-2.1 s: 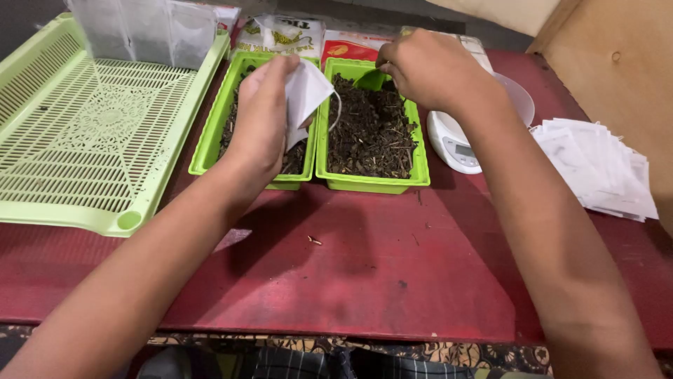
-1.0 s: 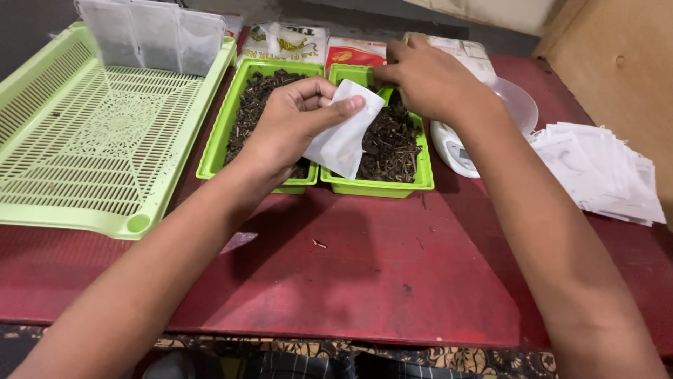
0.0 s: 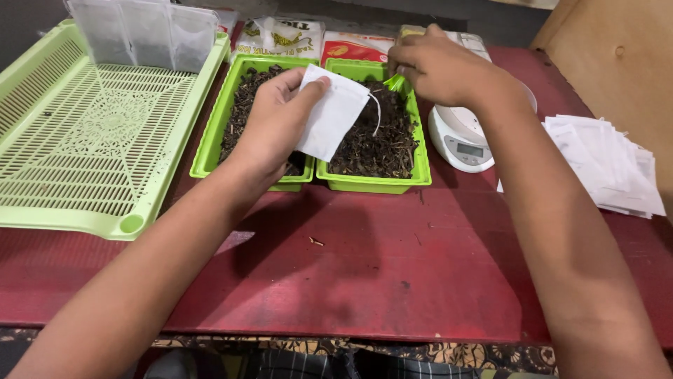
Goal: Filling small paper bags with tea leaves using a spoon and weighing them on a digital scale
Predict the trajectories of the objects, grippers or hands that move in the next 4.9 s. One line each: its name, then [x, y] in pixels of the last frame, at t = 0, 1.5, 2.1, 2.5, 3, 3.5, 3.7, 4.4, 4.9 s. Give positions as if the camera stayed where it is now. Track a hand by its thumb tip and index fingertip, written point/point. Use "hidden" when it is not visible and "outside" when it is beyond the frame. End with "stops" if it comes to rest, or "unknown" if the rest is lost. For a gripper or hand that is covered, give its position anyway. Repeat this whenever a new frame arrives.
white paper tea bag: [330, 114] [345, 143] [346, 143] [341, 123] [348, 143] [347, 141] [347, 143] [350, 132] [349, 131]
green plastic spoon: [394, 82] [407, 66] [400, 78] [407, 76] [402, 74] [398, 77] [392, 81] [385, 75] [381, 74]
left hand: [327, 81]/[336, 83] [362, 122]/[355, 115] [359, 123]/[355, 113] [353, 95]/[355, 123] [362, 113]/[359, 119] [360, 108]/[351, 126] [360, 109]/[355, 124] [365, 118]/[359, 112] [359, 119]/[356, 109]
right hand: [403, 70]/[391, 71] [429, 46]/[416, 48] [419, 56]/[401, 62] [423, 55]/[415, 58] [420, 54]/[401, 59] [419, 58]/[399, 66] [408, 63]/[394, 70] [394, 58]/[385, 59] [395, 56]/[385, 56]

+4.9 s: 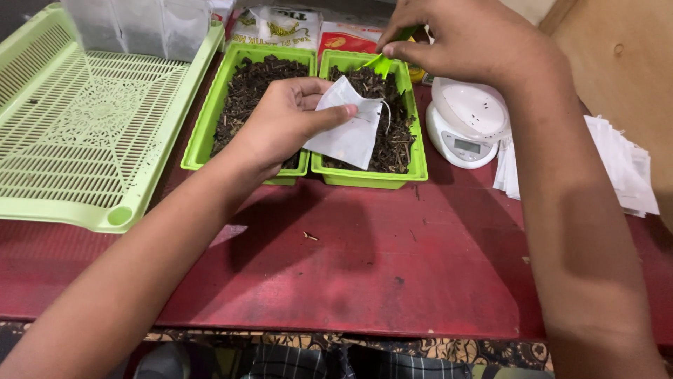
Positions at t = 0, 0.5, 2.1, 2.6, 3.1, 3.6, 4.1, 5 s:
white paper tea bag: [345, 124] [339, 119] [348, 93] [345, 92] [354, 100] [355, 96] [359, 104] [356, 102]
green plastic spoon: [379, 66] [371, 57] [361, 45] [367, 61] [381, 87] [373, 83] [382, 85] [375, 88]
left hand: [355, 112]/[352, 102] [354, 95]/[339, 95] [352, 98]/[352, 66] [349, 94]/[357, 70] [357, 99]/[365, 79] [362, 101]/[370, 72] [361, 107]/[368, 82] [357, 98]/[371, 76]
right hand: [392, 48]/[383, 48] [386, 43]/[379, 37] [383, 42]/[366, 28] [377, 63]/[404, 58] [421, 98]/[406, 78] [431, 98]/[393, 83] [432, 106]/[400, 90] [413, 115]/[396, 95]

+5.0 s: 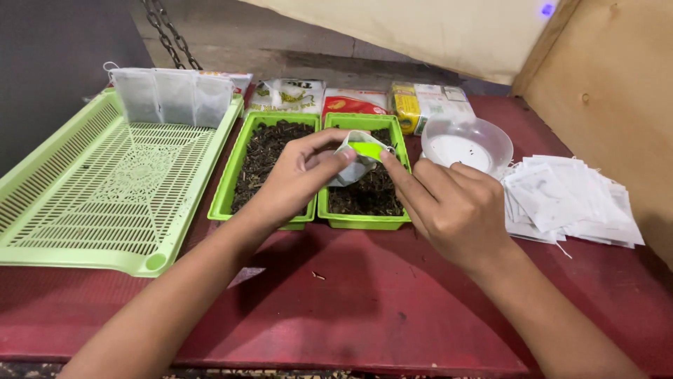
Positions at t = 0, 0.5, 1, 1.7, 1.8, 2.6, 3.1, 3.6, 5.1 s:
white paper tea bag: [353, 159] [360, 166] [379, 163] [368, 157] [367, 155] [358, 148] [359, 147] [375, 164] [396, 145]
green plastic spoon: [366, 149] [374, 150] [396, 141] [390, 134] [390, 134] [403, 118] [392, 165] hidden [390, 171]
left hand: [353, 156]/[365, 138] [360, 165]/[372, 144] [385, 147]/[392, 152] [365, 140]/[383, 131] [366, 138]/[383, 131] [354, 132]/[362, 148] [353, 131]/[365, 125] [373, 144]/[376, 133] [387, 157]/[389, 143]
right hand: [398, 169]/[383, 154] [403, 165]/[393, 149] [416, 150]/[416, 144] [422, 144]/[413, 133] [420, 145]/[410, 136] [437, 133]/[431, 124] [408, 172]/[409, 171] [393, 183]/[396, 147] [402, 151]/[399, 145]

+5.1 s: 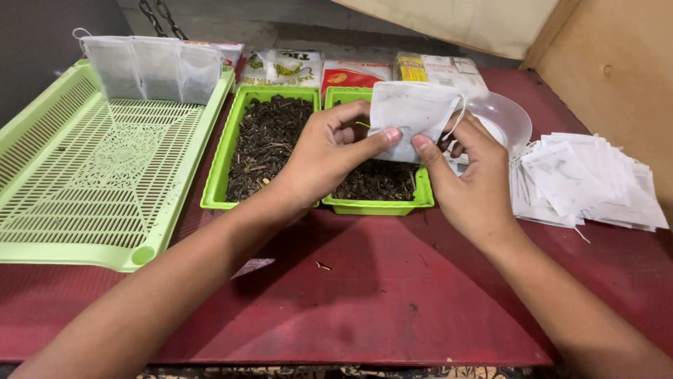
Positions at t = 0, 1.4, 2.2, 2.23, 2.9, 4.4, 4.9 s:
white paper tea bag: [410, 121] [406, 95] [404, 98] [405, 99] [419, 96] [412, 114] [407, 117]
left hand: [399, 135]/[401, 119] [385, 135]/[388, 121] [400, 144]/[397, 111] [400, 144]/[397, 112] [401, 145]/[399, 117] [400, 141]/[403, 119] [396, 140]/[401, 115]
right hand: [416, 128]/[413, 121] [417, 139]/[414, 155] [416, 143]/[415, 153] [417, 145]/[415, 151] [422, 141]/[421, 131] [413, 138]/[408, 123] [416, 135]/[410, 114]

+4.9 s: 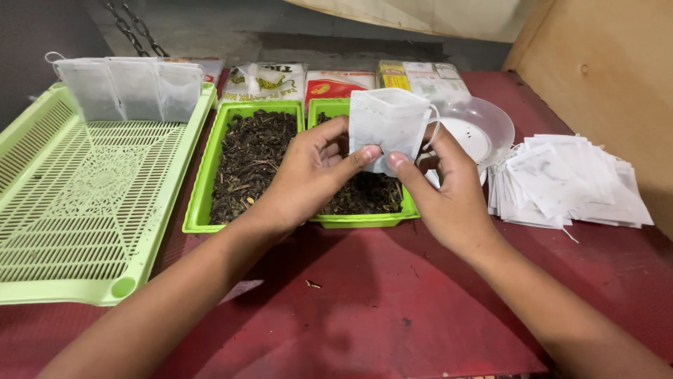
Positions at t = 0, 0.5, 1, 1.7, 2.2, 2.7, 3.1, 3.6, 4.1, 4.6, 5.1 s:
white paper tea bag: [387, 131] [383, 142] [381, 143] [374, 153] [388, 140] [385, 146] [404, 135] [402, 136] [406, 135] [405, 137] [403, 142]
left hand: [377, 153]/[381, 128] [375, 151]/[381, 120] [374, 152]/[377, 118] [382, 160]/[385, 133] [392, 165]/[391, 136] [390, 168]/[388, 136] [385, 154]/[378, 147] [385, 154]/[366, 161] [388, 161]/[375, 151] [381, 158]/[379, 144] [382, 158]/[379, 146]
right hand: [395, 149]/[389, 128] [392, 151]/[386, 140] [393, 156]/[386, 139] [406, 153]/[399, 158] [408, 151]/[401, 146] [396, 153]/[398, 146] [410, 144]/[413, 136] [398, 156]/[400, 139] [405, 152]/[405, 136] [407, 155]/[405, 142] [401, 162]/[398, 154]

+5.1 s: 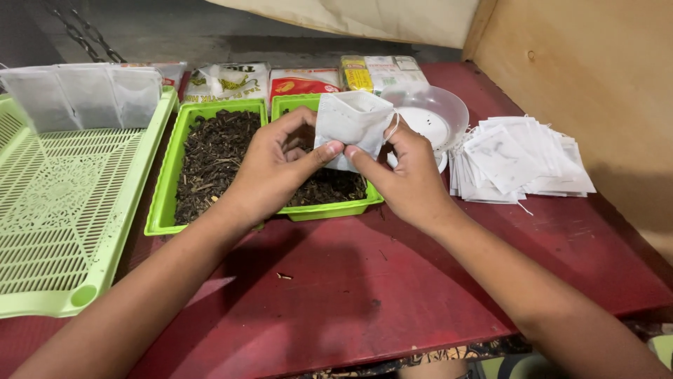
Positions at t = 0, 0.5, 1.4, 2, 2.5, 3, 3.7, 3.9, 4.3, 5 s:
white paper tea bag: [351, 130] [354, 113] [438, 102] [430, 116] [422, 121] stops
left hand: [337, 148]/[333, 136] [347, 144]/[345, 110] [413, 99]/[416, 90] [411, 108]/[405, 94] [401, 96]/[401, 90] [387, 85]/[398, 83] [392, 88]/[404, 87] [391, 80]/[406, 82] [390, 75]/[406, 79] [394, 72]/[400, 64]
right hand: [353, 149]/[349, 141] [370, 128]/[381, 111] [457, 104]/[472, 88] [451, 110]/[447, 119] [448, 111]/[448, 108] [487, 111]/[466, 100] [492, 115]/[477, 100] [495, 114]/[481, 103] [476, 124]/[459, 113] [487, 123]/[466, 110]

